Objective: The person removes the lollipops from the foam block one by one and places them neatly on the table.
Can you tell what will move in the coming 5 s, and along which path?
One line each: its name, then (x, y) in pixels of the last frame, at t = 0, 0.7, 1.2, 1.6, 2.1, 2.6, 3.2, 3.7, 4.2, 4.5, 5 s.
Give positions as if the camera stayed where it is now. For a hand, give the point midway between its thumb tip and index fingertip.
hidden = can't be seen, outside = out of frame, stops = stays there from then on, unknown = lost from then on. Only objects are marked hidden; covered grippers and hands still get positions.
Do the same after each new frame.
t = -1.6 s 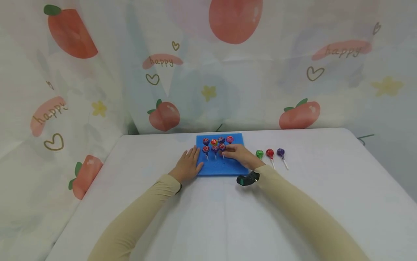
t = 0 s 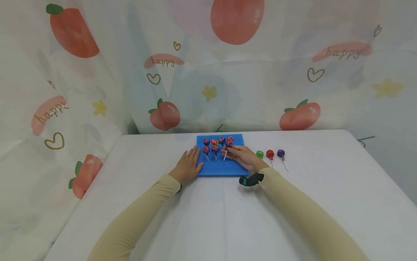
purple lollipop: (229, 145) (235, 151) (266, 143) (287, 141) (293, 149) (293, 151) stops
right hand: (233, 148) (241, 155) (271, 149) (291, 149) (300, 156) (300, 157) (298, 158) (299, 158) (299, 160) (300, 160) (302, 158)

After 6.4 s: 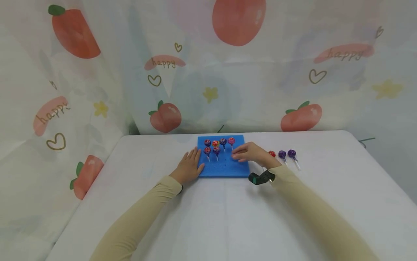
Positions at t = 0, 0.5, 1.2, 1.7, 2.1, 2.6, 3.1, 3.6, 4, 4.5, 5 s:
purple lollipop: (216, 151) (216, 151) (216, 151) (216, 151) (217, 152) (221, 147) (219, 149) (229, 150) (247, 147) (275, 145) (300, 144)
right hand: (240, 155) (231, 154) (224, 155) (224, 158) (224, 157) (225, 155) (225, 155) (234, 158) (251, 156) (280, 155) (305, 153)

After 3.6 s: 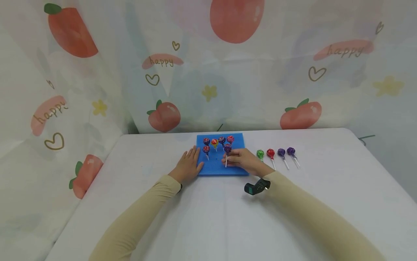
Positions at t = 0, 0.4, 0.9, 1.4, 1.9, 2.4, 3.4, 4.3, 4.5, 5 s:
purple lollipop: (227, 149) (245, 146) (274, 143) (299, 142) (309, 146) (305, 150) (302, 152) stops
right hand: (232, 157) (250, 155) (279, 153) (304, 152) (315, 155) (314, 158) stops

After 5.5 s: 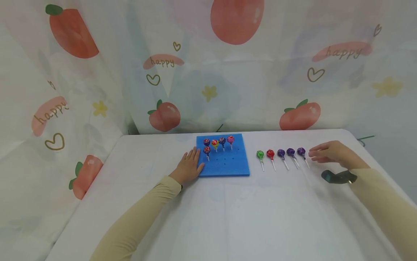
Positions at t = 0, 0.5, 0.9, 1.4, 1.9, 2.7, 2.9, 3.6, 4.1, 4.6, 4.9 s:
purple and red lollipop: (207, 151) (207, 151) (207, 151) (207, 151) (207, 151) (207, 150) (208, 152) (215, 147) (217, 150) (242, 156) (270, 148)
right hand: (315, 153) (283, 144) (250, 151) (229, 155) (220, 154) (216, 155) (215, 155) (219, 151) (222, 154) (247, 160) (274, 156)

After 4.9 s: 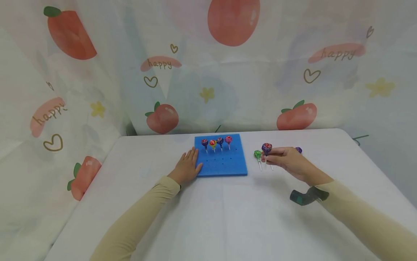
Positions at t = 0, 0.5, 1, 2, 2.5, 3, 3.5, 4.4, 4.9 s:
purple and red lollipop: (267, 148) (303, 137) (311, 145) (308, 151) stops
right hand: (270, 156) (308, 146) (316, 153) (318, 157) (320, 157) (317, 148) (273, 134) (237, 141) (236, 143)

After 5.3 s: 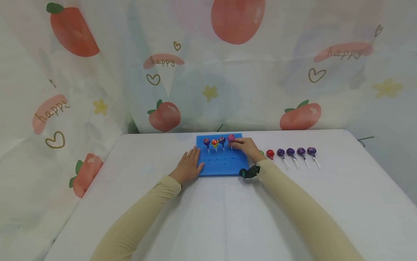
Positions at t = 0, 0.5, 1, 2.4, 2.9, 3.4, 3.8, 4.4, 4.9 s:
pink lollipop: (231, 138) (237, 134) (239, 137) (268, 170) (267, 175) (267, 178) stops
right hand: (238, 143) (242, 138) (244, 142) (275, 177) (276, 182) (276, 187) (276, 188) (280, 188) (265, 158)

